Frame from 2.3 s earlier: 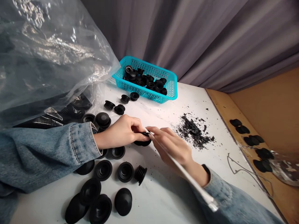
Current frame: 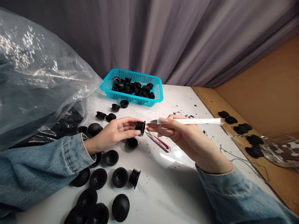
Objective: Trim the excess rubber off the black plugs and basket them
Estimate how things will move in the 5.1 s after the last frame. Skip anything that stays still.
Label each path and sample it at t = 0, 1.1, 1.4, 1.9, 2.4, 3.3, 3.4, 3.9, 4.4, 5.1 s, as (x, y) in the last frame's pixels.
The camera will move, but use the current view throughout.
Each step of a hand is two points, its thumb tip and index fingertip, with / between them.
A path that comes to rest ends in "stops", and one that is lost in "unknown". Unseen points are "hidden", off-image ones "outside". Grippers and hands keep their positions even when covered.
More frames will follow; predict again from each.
white-handled craft knife: (186, 121) (139, 98) (127, 104) (177, 171) (186, 157) (188, 144) (193, 143) (167, 148) (187, 160) (185, 166)
pink thread snips: (159, 142) (159, 142) (159, 142) (159, 142) (159, 142) (159, 142) (159, 142) (158, 136) (165, 137) (162, 139)
black ribbed rubber plug: (115, 108) (115, 108) (115, 111) (144, 136) (147, 139) (143, 133) (143, 133) (142, 134) (143, 137) (144, 137)
left hand: (140, 133)/(144, 122) (140, 147)/(113, 160) (132, 133)/(119, 152) (140, 146)/(138, 135) (140, 145)/(143, 135) (141, 138)/(143, 130) (141, 137)/(143, 129) (139, 142)/(144, 130) (140, 146)/(145, 133) (141, 146)/(145, 134)
right hand: (159, 120)/(163, 128) (121, 102)/(125, 106) (111, 110)/(113, 113) (148, 153)/(147, 158) (157, 149)/(161, 158) (166, 135)/(170, 145) (168, 132)/(167, 133) (160, 138)/(160, 144) (162, 137)/(160, 135) (159, 142)/(156, 142)

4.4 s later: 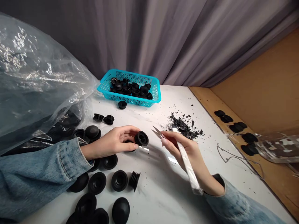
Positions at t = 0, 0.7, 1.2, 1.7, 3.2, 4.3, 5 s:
white-handled craft knife: (186, 162) (185, 167) (182, 169) (180, 168) (175, 176) (167, 149) (178, 137)
pink thread snips: (164, 138) (161, 141) (159, 142) (158, 143) (154, 150) (156, 139) (159, 148)
black ribbed rubber plug: (142, 139) (143, 140) (144, 141) (144, 142) (141, 149) (140, 146) (141, 141)
left hand: (139, 148)/(144, 135) (140, 148)/(144, 136) (140, 150)/(147, 137) (140, 151)/(148, 140) (135, 149)/(152, 148) (142, 152)/(149, 137) (141, 149)/(141, 138)
right hand: (161, 139)/(159, 136) (158, 144)/(155, 144) (156, 146)/(152, 145) (157, 147)/(154, 143) (156, 154)/(149, 147) (153, 142)/(156, 138) (147, 139)/(165, 139)

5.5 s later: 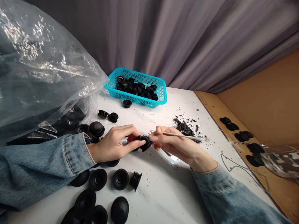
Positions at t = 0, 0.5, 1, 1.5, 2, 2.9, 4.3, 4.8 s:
white-handled craft knife: (178, 135) (197, 134) (192, 142) (192, 143) (181, 149) (185, 148) (185, 153) (184, 145)
black ribbed rubber plug: (145, 143) (143, 144) (143, 146) (143, 147) (143, 149) (141, 149) (141, 145) (141, 144)
right hand: (151, 136)/(164, 140) (159, 133)/(157, 133) (154, 140)/(167, 151) (153, 141)/(165, 152) (150, 139)/(153, 146) (148, 144)/(155, 152) (149, 142)/(151, 149) (153, 133)/(155, 141)

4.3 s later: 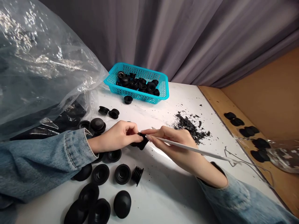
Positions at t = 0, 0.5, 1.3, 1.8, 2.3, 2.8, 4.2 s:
white-handled craft knife: (187, 147) (187, 140) (197, 143) (188, 151) (191, 136) (190, 128) (177, 126)
black ribbed rubber plug: (142, 141) (142, 140) (141, 137) (140, 138) (140, 137) (140, 137) (143, 130)
left hand: (143, 138)/(135, 140) (144, 137)/(134, 138) (139, 132)/(132, 135) (139, 132)/(131, 135) (138, 134)/(132, 137) (139, 133)/(132, 136) (140, 130)/(142, 125)
right hand: (150, 137)/(152, 144) (154, 129)/(156, 136) (154, 134)/(165, 146) (150, 135)/(155, 145) (152, 130)/(161, 141) (157, 127)/(167, 138) (157, 125)/(166, 130)

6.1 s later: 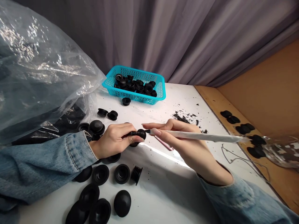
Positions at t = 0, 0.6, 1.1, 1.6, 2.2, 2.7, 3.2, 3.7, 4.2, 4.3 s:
white-handled craft knife: (192, 136) (200, 148) (192, 168) (189, 129) (187, 128) (191, 127) (182, 128) (191, 142) (187, 143) (185, 145)
left hand: (144, 138)/(135, 141) (144, 137)/(133, 141) (146, 138)/(134, 145) (144, 139)/(135, 140) (147, 142)/(143, 133) (140, 136)/(144, 127) (136, 134)/(141, 135) (137, 137)/(140, 140) (137, 138)/(139, 142) (137, 138)/(138, 141)
right hand: (153, 130)/(167, 142) (153, 137)/(158, 147) (151, 136)/(149, 146) (157, 128)/(169, 140) (156, 128)/(169, 138) (157, 127)/(167, 137) (151, 129)/(160, 138) (151, 137)/(159, 147) (149, 139)/(159, 148) (148, 140)/(154, 148)

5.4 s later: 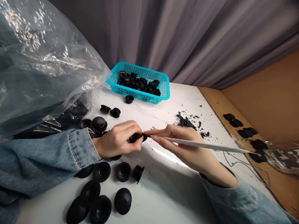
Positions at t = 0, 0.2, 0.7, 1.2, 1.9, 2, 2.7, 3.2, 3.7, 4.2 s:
white-handled craft knife: (196, 144) (195, 146) (185, 168) (187, 139) (187, 147) (188, 147) (204, 157) (204, 176) (195, 189) (185, 192)
black ribbed rubber plug: (140, 137) (140, 137) (138, 135) (139, 137) (150, 143) (149, 143) (147, 142) stops
left hand: (140, 136)/(142, 140) (140, 136)/(141, 139) (140, 133)/(139, 136) (140, 134)/(139, 138) (149, 153)/(154, 140) (150, 153)/(154, 140) (148, 142)/(150, 142) (149, 144)/(149, 144) stops
right hand: (154, 138)/(161, 147) (154, 138)/(156, 144) (151, 140)/(147, 144) (157, 130)/(159, 138) (166, 140)/(172, 148) (165, 141)/(172, 148) (169, 144)/(177, 155) (163, 153)/(163, 160) (159, 154)/(156, 160) (159, 149)/(155, 152)

